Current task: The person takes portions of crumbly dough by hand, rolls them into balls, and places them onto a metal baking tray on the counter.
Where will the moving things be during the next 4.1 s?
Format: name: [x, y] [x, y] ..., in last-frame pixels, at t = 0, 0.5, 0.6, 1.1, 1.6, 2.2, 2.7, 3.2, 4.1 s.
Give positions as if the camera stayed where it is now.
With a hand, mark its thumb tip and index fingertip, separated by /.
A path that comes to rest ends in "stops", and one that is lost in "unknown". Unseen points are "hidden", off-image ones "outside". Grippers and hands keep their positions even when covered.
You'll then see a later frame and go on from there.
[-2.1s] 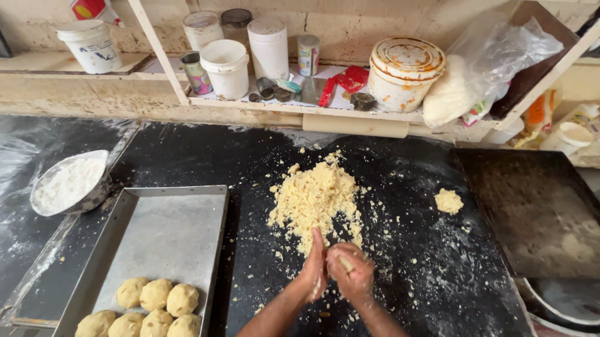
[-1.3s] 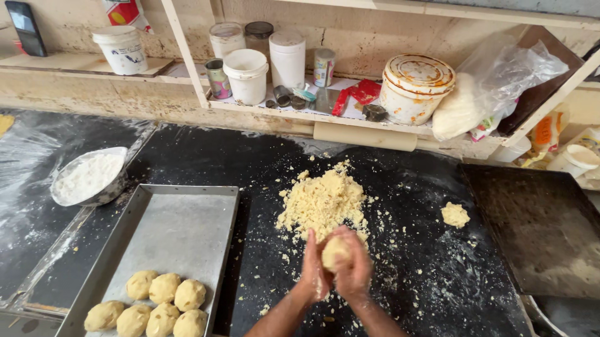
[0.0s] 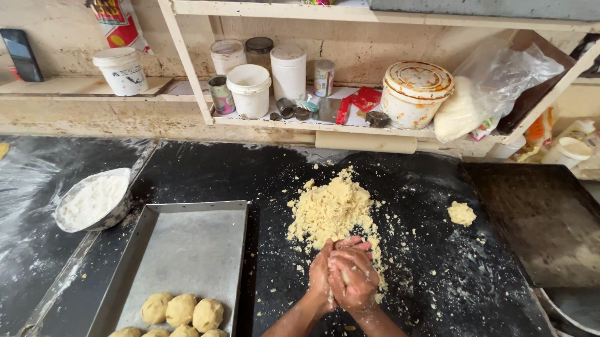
yellow dough ball: [344, 274] [344, 265] [348, 279] [328, 260] [331, 267] [334, 277] [334, 265] [328, 255] [332, 262]
left hand: [326, 237]/[357, 236] [313, 237]/[343, 226] [324, 244]/[352, 235] [317, 238]/[331, 238] [332, 253]/[333, 249] [315, 245]/[342, 254] [300, 237]/[331, 231] [312, 234]/[331, 227] [329, 242]/[333, 241]
right hand: [336, 259]/[335, 257] [334, 266]/[337, 256] [335, 271]/[334, 267] [333, 269]/[330, 252] [344, 270]/[338, 262] [337, 263]/[335, 258] [329, 262]/[326, 245] [341, 253]/[338, 229] [345, 251]/[339, 245]

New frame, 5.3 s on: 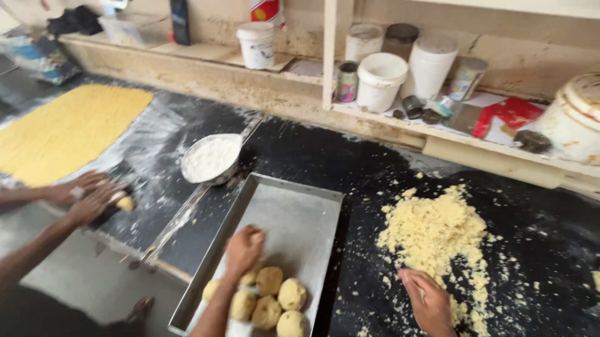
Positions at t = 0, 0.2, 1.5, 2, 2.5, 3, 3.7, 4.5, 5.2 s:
yellow dough ball: [252, 242] [250, 247] [239, 273] stops
yellow dough ball: hidden hidden [427, 285] [438, 305] [449, 318] [458, 301] [468, 317] [453, 312] [437, 301]
left hand: [265, 233]/[261, 231] [237, 248]/[226, 245] [410, 262]/[411, 255] [420, 268]/[422, 263] [435, 274]/[456, 285] [435, 264]/[455, 279] [441, 271]/[463, 288] [429, 267]/[466, 284] [440, 278]/[446, 282]
right hand: [408, 277]/[403, 271] [439, 293]/[455, 288] [423, 282]/[426, 277] [457, 295]/[449, 281] [456, 307]/[451, 296] [474, 302]/[479, 281] [492, 315]/[474, 295] [463, 309]/[463, 291] [450, 315]/[446, 293]

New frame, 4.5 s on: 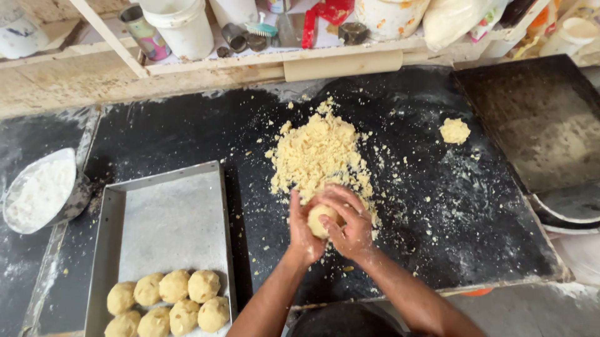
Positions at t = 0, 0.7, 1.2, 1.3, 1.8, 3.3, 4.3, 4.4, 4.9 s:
yellow dough ball: [322, 220] [315, 216] [314, 219] [317, 220] [313, 212] [307, 231] [309, 237] [313, 231] [314, 222]
left hand: [295, 192]/[332, 189] [311, 195]/[321, 194] [300, 197]/[319, 196] [293, 199]/[326, 199] [287, 194]/[311, 184] [301, 212]/[307, 210] [293, 202]/[331, 207] [291, 199]/[328, 201] [296, 190]/[328, 189]
right hand: [319, 217]/[318, 201] [326, 221]/[318, 206] [337, 204]/[332, 201] [333, 205]/[328, 200] [324, 207]/[315, 192] [315, 229]/[307, 217] [309, 224]/[304, 221] [314, 212]/[307, 212] [305, 213]/[301, 204]

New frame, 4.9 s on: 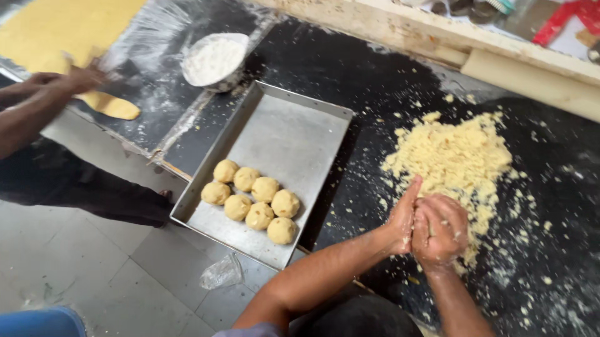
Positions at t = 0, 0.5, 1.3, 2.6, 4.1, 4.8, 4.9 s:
yellow dough ball: [425, 223] [413, 209] [307, 174] [303, 186] stops
yellow dough ball: hidden hidden hidden [419, 195] [426, 210] [441, 218] [444, 233]
left hand: [413, 180]/[447, 199] [398, 171]/[429, 183] [319, 162]/[310, 165] [393, 179]/[398, 174] [401, 175]/[435, 191] [419, 176]/[454, 196] [424, 183]/[470, 212]
right hand: [424, 209]/[425, 199] [424, 208]/[424, 194] [437, 228]/[451, 220] [413, 188]/[421, 183] [437, 208]/[439, 192] [456, 223]/[466, 204] [446, 228]/[453, 214]

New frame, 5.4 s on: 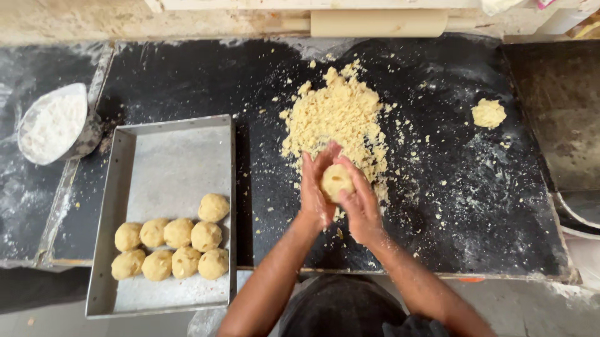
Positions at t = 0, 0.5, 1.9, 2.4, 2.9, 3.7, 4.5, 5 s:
yellow dough ball: [336, 183] [349, 183] [324, 202] [325, 195] [315, 198] [188, 205] stops
left hand: [303, 156]/[334, 147] [317, 166]/[338, 156] [309, 178]/[327, 182] [295, 173]/[320, 167] [285, 173]/[314, 172] [205, 187]/[181, 167] [223, 201]/[222, 187] [253, 193]/[257, 182]
right hand: [348, 185]/[345, 167] [354, 180]/[349, 166] [338, 192]/[336, 186] [333, 186]/[323, 177] [292, 202]/[292, 187] [312, 214]/[340, 176] [286, 114]/[287, 110] [302, 162]/[305, 159]

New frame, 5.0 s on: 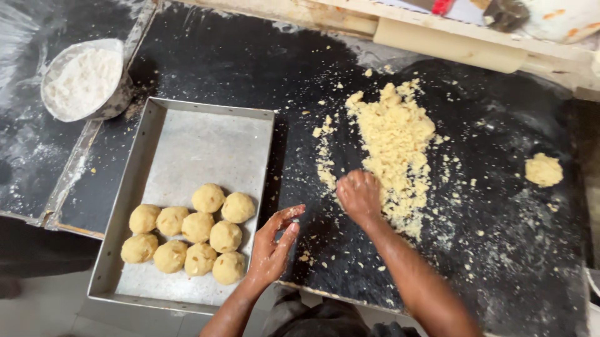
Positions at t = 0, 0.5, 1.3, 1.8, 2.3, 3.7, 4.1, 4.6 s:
yellow dough ball: [354, 192] [382, 229] [391, 238] [396, 246] [391, 221] [388, 232] [375, 243] [373, 244]
left hand: [295, 225]/[300, 210] [349, 237]/[352, 218] [375, 200]/[400, 208] [382, 196]/[406, 210] [364, 188]/[395, 195] [380, 208]/[396, 203] [390, 230]/[386, 224] [351, 208]/[387, 221]
right hand: [340, 183]/[344, 181] [379, 219]/[378, 214] [414, 233]/[403, 220] [403, 252]/[401, 234] [406, 238]/[412, 213] [396, 248]/[406, 214] [391, 254]/[387, 245] [403, 233]/[405, 222]

